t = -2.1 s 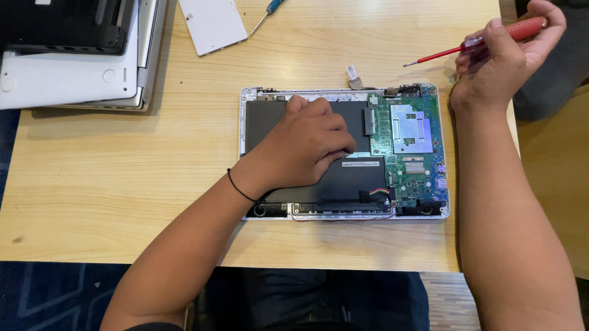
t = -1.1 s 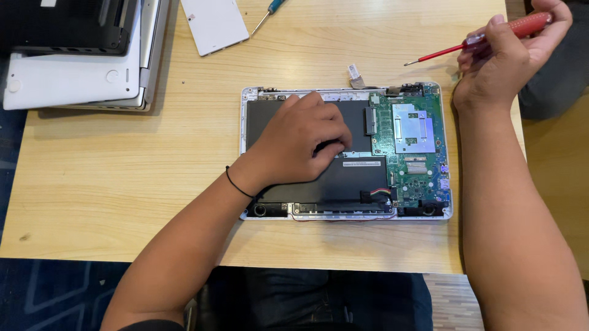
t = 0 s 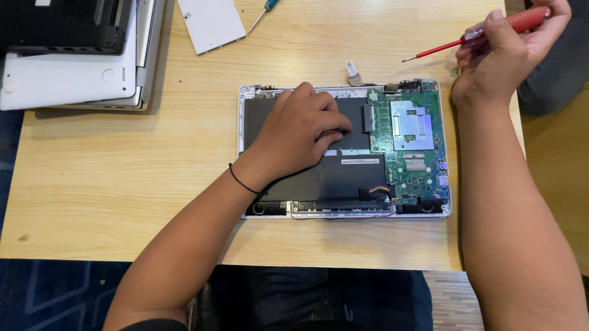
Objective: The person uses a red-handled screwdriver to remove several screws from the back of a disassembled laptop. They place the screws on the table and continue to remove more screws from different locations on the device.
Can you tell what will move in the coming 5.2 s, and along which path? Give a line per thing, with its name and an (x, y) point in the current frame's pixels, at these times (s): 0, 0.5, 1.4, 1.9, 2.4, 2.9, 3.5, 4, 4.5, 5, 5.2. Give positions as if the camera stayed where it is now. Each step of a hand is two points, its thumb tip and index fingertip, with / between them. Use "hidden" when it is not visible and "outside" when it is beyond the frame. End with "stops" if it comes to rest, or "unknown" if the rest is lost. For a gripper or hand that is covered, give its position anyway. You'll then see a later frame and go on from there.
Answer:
left hand: (338, 132)/(347, 132) (337, 126)/(339, 136) (343, 127)/(338, 131) (337, 130)/(337, 135) (341, 145)/(346, 148) (317, 128)/(331, 147) (329, 132)/(336, 149) (324, 131)/(337, 147) (316, 134)/(329, 150) (332, 147)/(328, 151) (320, 134)/(335, 154)

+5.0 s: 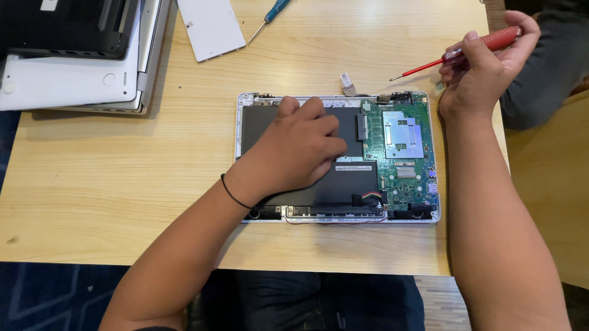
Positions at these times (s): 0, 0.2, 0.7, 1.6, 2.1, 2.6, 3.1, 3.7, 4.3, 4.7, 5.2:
red-handled screwdriver: (455, 55) (455, 57) (463, 52) (458, 53) (459, 52) (459, 52) (463, 52) (408, 116) (383, 127) (376, 129) (374, 129)
left hand: (326, 153)/(323, 157) (315, 141)/(330, 160) (331, 132)/(332, 143) (326, 141)/(327, 155) (329, 141)/(325, 154) (328, 146)/(328, 156) (321, 156)/(335, 152) (318, 158)/(333, 164) stops
right hand: (469, 39)/(504, 20) (469, 39)/(503, 21) (473, 42)/(513, 13) (474, 40)/(505, 20) (475, 37)/(507, 19) (475, 37)/(504, 19) (479, 36)/(515, 16) (415, 99)/(460, 64) (380, 116)/(421, 86) (371, 119)/(411, 91) (369, 122)/(407, 94)

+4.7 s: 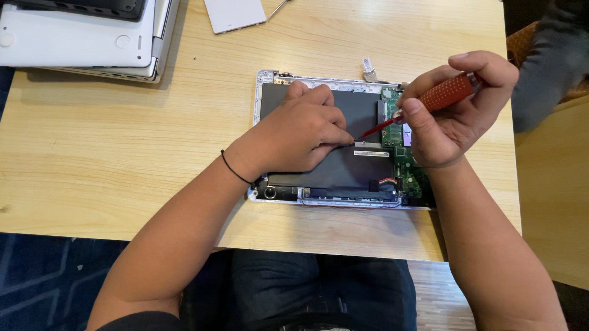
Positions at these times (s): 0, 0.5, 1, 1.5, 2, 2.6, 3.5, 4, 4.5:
red-handled screwdriver: (414, 109) (410, 109) (404, 112) (401, 112) (407, 105) (409, 107) (460, 61) (466, 53) (467, 51)
left hand: (337, 140)/(351, 146) (338, 140)/(351, 146) (336, 141)/(350, 147) (337, 138)/(349, 144) (341, 138)/(354, 141) (341, 137)/(352, 141) (347, 129)/(349, 140) (346, 131)/(353, 146) (348, 129)/(345, 135)
right hand: (410, 97)/(456, 71) (406, 101)/(450, 74) (413, 114)/(432, 79) (401, 116)/(427, 82) (409, 105)/(436, 73) (411, 106)/(439, 73) (482, 37)/(505, 25) (495, 28)/(509, 24) (490, 33)/(508, 24)

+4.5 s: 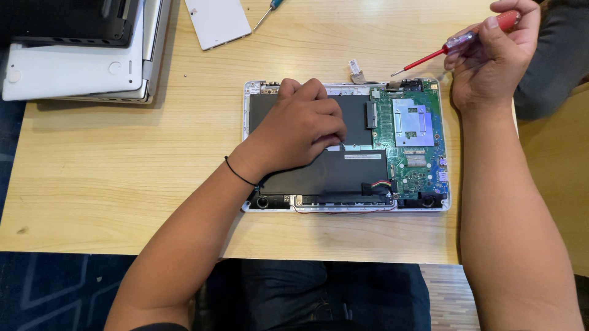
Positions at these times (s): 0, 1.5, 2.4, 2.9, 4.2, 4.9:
red-handled screwdriver: (458, 43) (455, 45) (455, 44) (455, 45) (454, 45) (415, 74)
left hand: (339, 134)/(335, 140) (336, 134)/(337, 143) (324, 135)/(336, 151) (326, 138)/(341, 150) (326, 136)/(343, 146) (299, 112)/(311, 119)
right hand: (481, 22)/(499, 11) (481, 23)/(496, 12) (481, 23)/(496, 11) (481, 24)/(497, 11) (478, 24)/(494, 11) (432, 50)/outside

